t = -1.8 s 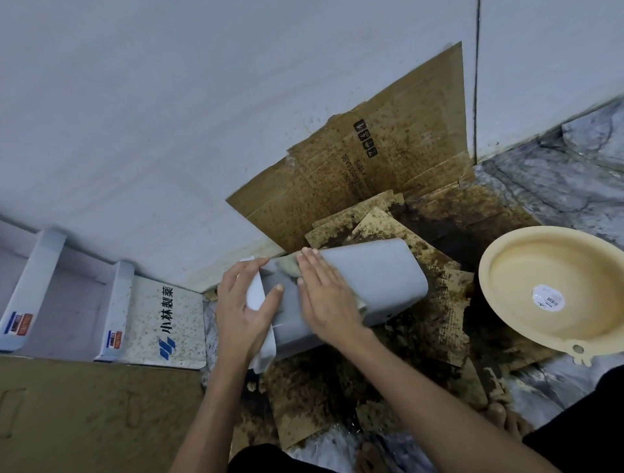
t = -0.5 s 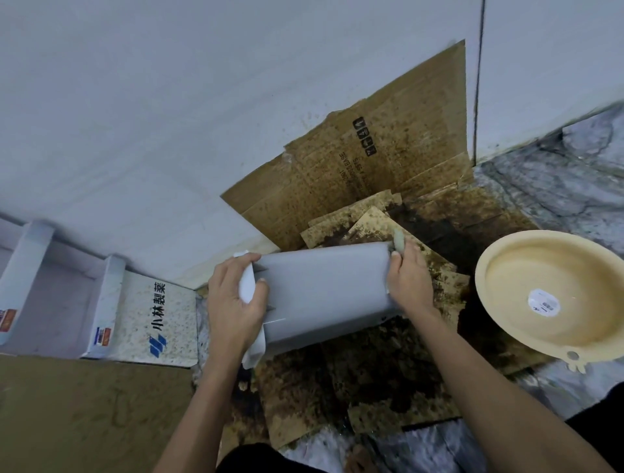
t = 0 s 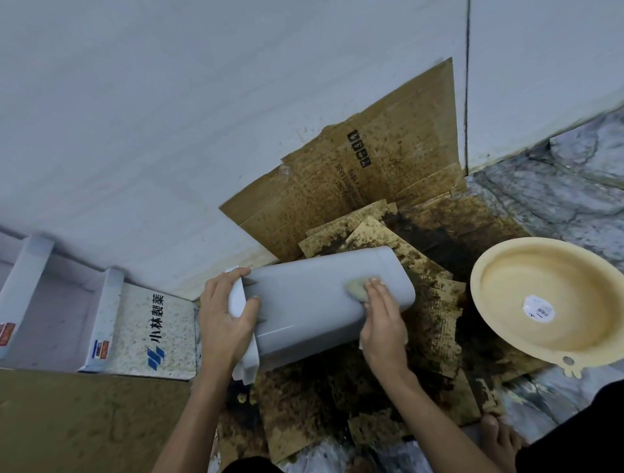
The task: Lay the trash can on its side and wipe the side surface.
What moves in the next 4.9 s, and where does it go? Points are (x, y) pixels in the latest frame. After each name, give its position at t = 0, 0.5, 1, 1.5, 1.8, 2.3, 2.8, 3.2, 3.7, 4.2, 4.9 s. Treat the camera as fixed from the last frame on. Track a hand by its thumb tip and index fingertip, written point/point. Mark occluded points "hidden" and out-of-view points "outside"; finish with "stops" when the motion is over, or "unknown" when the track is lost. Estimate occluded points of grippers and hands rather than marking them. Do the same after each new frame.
gray pedal trash can with white lid: (320, 307) (317, 309) (313, 312) (312, 312) (312, 310) (313, 310) (318, 343) (326, 356) (330, 305) (330, 312) (326, 314)
gray-green sponge cloth: (365, 295) (307, 278) (325, 287) (318, 287) (316, 286) (292, 275) (324, 311) (324, 333) (327, 309) (314, 329) (324, 283)
left hand: (252, 300)/(251, 271) (247, 305)/(246, 276) (243, 307)/(243, 278) (241, 308)/(241, 279) (241, 308)/(240, 277) (244, 316)/(243, 276) (264, 280)/(261, 305) (262, 315)/(250, 317) (306, 313)/(261, 278) (298, 313)/(258, 286) (288, 313)/(252, 286)
right hand: (369, 305)/(369, 285) (313, 281)/(303, 265) (347, 302)/(319, 272) (327, 297)/(314, 271) (322, 304)/(315, 273) (290, 284)/(293, 258) (320, 325)/(327, 296) (323, 346)/(326, 317) (328, 316)/(329, 296) (317, 341)/(317, 315) (327, 290)/(329, 273)

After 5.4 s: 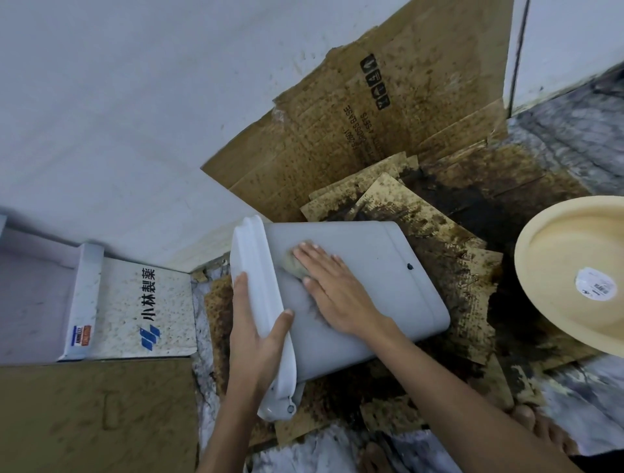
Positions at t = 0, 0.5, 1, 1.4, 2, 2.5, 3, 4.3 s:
gray-green sponge cloth: (297, 264) (332, 228) (384, 222) (363, 258) (350, 272) (349, 291) (359, 293) (391, 297)
right hand: (308, 276)/(299, 247) (335, 239)/(333, 217) (389, 228)/(390, 215) (371, 269)/(368, 247) (355, 283)/(354, 258) (354, 299)/(355, 274) (364, 306)/(364, 276) (393, 309)/(394, 282)

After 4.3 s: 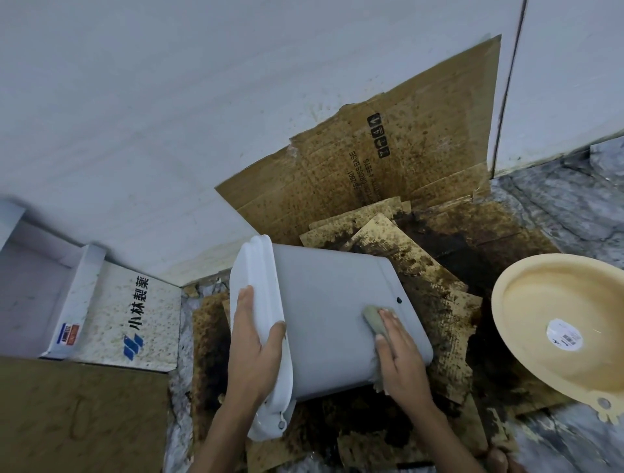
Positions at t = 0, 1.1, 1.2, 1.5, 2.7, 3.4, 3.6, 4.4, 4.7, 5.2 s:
gray pedal trash can with white lid: (326, 327) (321, 325) (321, 324) (321, 325) (329, 323) (327, 311) (341, 331) (342, 368) (348, 366) (357, 357)
gray-green sponge cloth: (377, 325) (343, 317) (323, 320) (307, 311) (311, 274) (335, 252) (344, 242) (320, 320) (315, 304) (326, 313)
left hand: (275, 322)/(246, 286) (275, 321)/(243, 287) (277, 319)/(246, 285) (261, 306)/(251, 282) (301, 258)/(258, 254) (307, 277)/(261, 224) (318, 309)/(269, 251) (272, 294)/(232, 297) (282, 311)/(242, 273) (291, 311)/(263, 263)
right hand: (379, 336)/(381, 311) (349, 327)/(348, 305) (330, 331)/(329, 307) (311, 299)/(302, 285) (311, 277)/(306, 254) (338, 271)/(346, 240) (350, 262)/(353, 232) (340, 328)/(325, 304) (331, 314)/(324, 289) (337, 335)/(333, 295)

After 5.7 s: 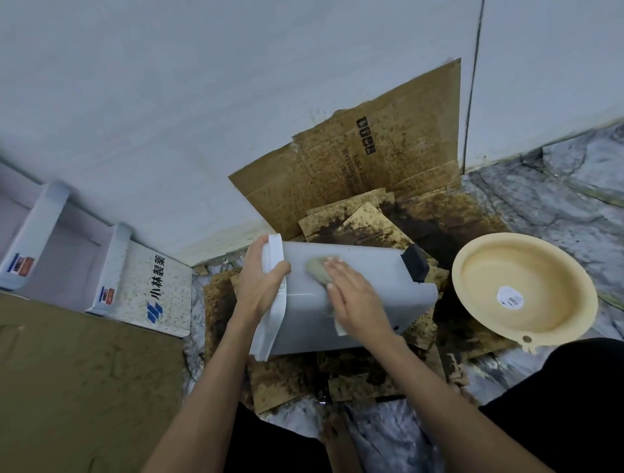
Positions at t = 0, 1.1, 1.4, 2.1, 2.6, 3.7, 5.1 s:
gray pedal trash can with white lid: (341, 297) (336, 298) (335, 296) (339, 297) (336, 298) (336, 297) (349, 287)
gray-green sponge cloth: (322, 274) (322, 252) (371, 249) (290, 243) (319, 255) (403, 293) (388, 280)
left hand: (287, 264)/(272, 237) (271, 252)/(258, 241) (282, 254)/(265, 239) (271, 248)/(271, 236) (265, 249)/(258, 240) (278, 248)/(258, 235) (323, 253)/(298, 233)
right hand: (332, 283)/(328, 263) (326, 259)/(328, 239) (373, 256)/(378, 242) (297, 249)/(294, 233) (324, 261)/(324, 243) (416, 311)/(408, 287) (388, 264)/(387, 255)

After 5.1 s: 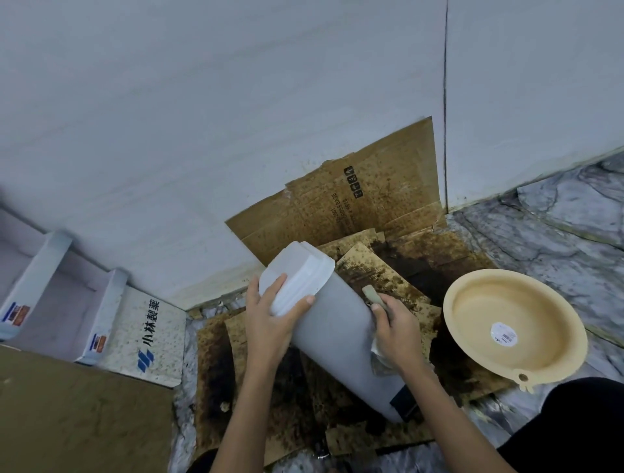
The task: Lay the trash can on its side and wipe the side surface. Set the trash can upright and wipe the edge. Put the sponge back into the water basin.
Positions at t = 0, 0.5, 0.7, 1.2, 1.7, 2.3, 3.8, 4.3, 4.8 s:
gray pedal trash can with white lid: (339, 328) (345, 322) (347, 321) (325, 287) (324, 292) (323, 287) (321, 293) stops
gray-green sponge cloth: (378, 320) (348, 271) (350, 270) (370, 294) (366, 337) (326, 360) (349, 344) (354, 376) (500, 389)
left hand: (313, 294)/(290, 275) (301, 300)/(273, 282) (307, 296)/(277, 275) (321, 322)/(293, 280) (320, 311)/(294, 285) (321, 316)/(296, 288) (334, 321)/(335, 324) (332, 347)/(335, 336) (461, 393)/(465, 350)
right hand: (377, 304)/(376, 295) (335, 240)/(329, 239) (336, 242)/(330, 238) (365, 278)/(362, 264) (368, 344)/(365, 326) (325, 367)/(318, 350) (338, 348)/(335, 320) (361, 423)/(364, 390) (572, 388)/(562, 344)

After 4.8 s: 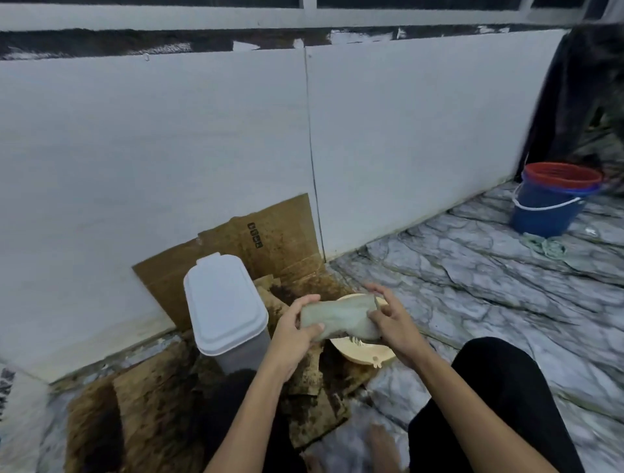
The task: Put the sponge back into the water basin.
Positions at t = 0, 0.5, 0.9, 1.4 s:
gray-green sponge cloth: (341, 318) (368, 341) (369, 352) (369, 347)
left hand: (324, 326)/(323, 299) (361, 350)/(357, 331) (361, 357)/(359, 345) (361, 350)/(352, 337)
right hand: (370, 310)/(363, 287) (386, 349)/(379, 336) (385, 360)/(380, 345) (382, 348)/(386, 338)

